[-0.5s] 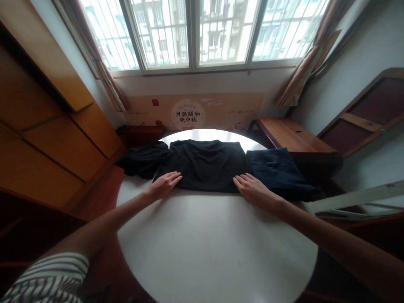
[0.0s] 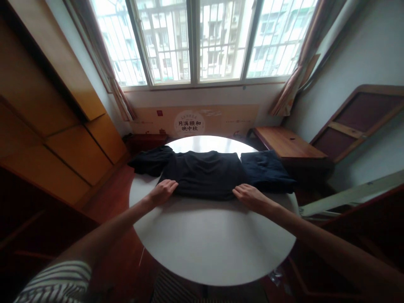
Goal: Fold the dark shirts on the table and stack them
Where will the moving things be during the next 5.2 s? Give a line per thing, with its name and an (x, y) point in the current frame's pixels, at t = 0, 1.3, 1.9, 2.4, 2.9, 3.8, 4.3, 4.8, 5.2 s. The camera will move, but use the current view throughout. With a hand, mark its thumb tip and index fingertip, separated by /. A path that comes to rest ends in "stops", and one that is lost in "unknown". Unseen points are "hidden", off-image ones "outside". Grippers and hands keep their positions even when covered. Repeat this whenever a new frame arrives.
black shirt: (203, 176) (201, 209) (195, 209) (197, 205) (197, 207) (197, 207) (198, 203) (201, 207) (200, 207)
left hand: (169, 189)/(178, 188) (163, 172)/(157, 173) (153, 185)/(151, 187) (149, 212)/(149, 203) (143, 231)/(142, 216) (142, 189)/(142, 188) (153, 176)/(153, 172) (151, 176)/(153, 173) (149, 173)/(150, 172)

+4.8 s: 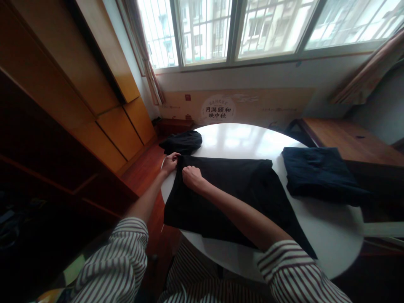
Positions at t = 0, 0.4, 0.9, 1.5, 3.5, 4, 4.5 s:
black shirt: (227, 198) (228, 197) (225, 197) (223, 196) (251, 195) (254, 195) (255, 196)
left hand: (179, 159)/(180, 156) (178, 156)/(178, 155) (182, 156)/(176, 163) (198, 158)/(200, 156) (257, 250)/(260, 211) (270, 251)/(276, 236) unknown

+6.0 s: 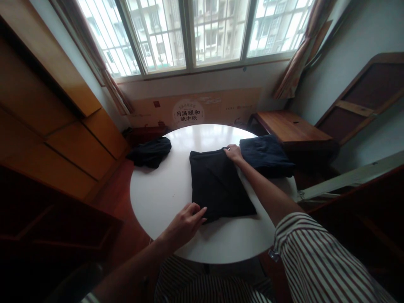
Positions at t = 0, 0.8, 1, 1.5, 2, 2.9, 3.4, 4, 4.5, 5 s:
left hand: (203, 220)/(208, 210) (204, 225)/(201, 226) (229, 223)/(220, 216) (239, 211)/(240, 212) (242, 212)/(242, 211) (227, 217)/(226, 214) (244, 212)/(241, 212) (231, 216)/(230, 212) (219, 218)/(217, 214) (208, 219)/(212, 207)
right hand: (225, 149)/(226, 149) (194, 152)/(194, 152) (207, 146)/(210, 145) (221, 150)/(225, 150) (226, 145)/(225, 146) (206, 151)/(204, 151) (222, 154)/(227, 152) (216, 151)/(214, 152) (202, 152)/(202, 153) (208, 171)/(204, 164)

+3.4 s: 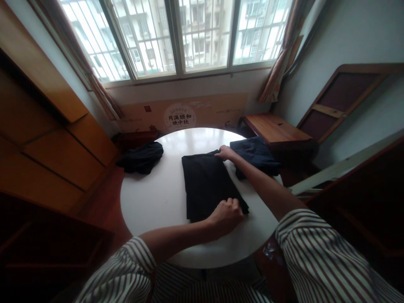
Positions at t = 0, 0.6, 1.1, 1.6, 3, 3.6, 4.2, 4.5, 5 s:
black shirt: (210, 183) (210, 182) (212, 185) (210, 187) (209, 199) (204, 187) stops
left hand: (236, 212)/(234, 212) (224, 218)/(223, 214) (213, 220)/(211, 216) (202, 223)/(205, 210) (189, 223)/(200, 223) (185, 179)/(186, 181) (184, 178)/(177, 174) (188, 176)/(187, 174) (176, 200)/(187, 195)
right hand: (214, 156)/(219, 154) (207, 154)/(206, 155) (195, 156)/(194, 157) (201, 174)/(197, 167) (251, 218)/(241, 218) (211, 172)/(212, 164) (212, 172)/(216, 165) (214, 176)/(215, 171) (229, 195)/(216, 187)

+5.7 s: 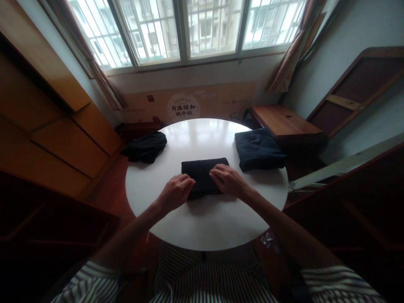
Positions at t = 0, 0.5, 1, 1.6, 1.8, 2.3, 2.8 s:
left hand: (194, 182)/(197, 183) (195, 168)/(195, 162) (194, 167)/(193, 163) (193, 167)/(193, 163) (195, 164)/(195, 166) (198, 161)/(201, 159) (219, 159)/(222, 158)
right hand: (210, 176)/(209, 176) (203, 179)/(211, 162) (223, 160)/(224, 157) (222, 153)/(220, 153) (197, 172)/(202, 174) (183, 198)/(192, 197) (184, 199)/(191, 198)

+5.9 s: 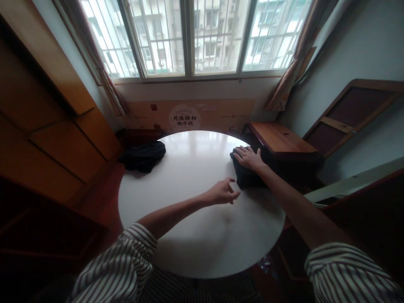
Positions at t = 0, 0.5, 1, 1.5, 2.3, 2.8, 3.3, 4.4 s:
black collared polo shirt: (143, 157) (142, 157) (193, 176) (193, 186) (174, 152) (191, 204) (193, 207) (184, 207)
left hand: (238, 191)/(237, 183) (158, 161)/(158, 157) (200, 201)/(205, 195) (184, 169)/(183, 161) unknown
right hand: (234, 155)/(233, 149) (208, 181)/(206, 178) (212, 191)/(207, 173) (208, 186)/(210, 174) (221, 155)/(217, 151) (202, 231)/(205, 233) (198, 167)/(198, 161) (202, 178)/(202, 172)

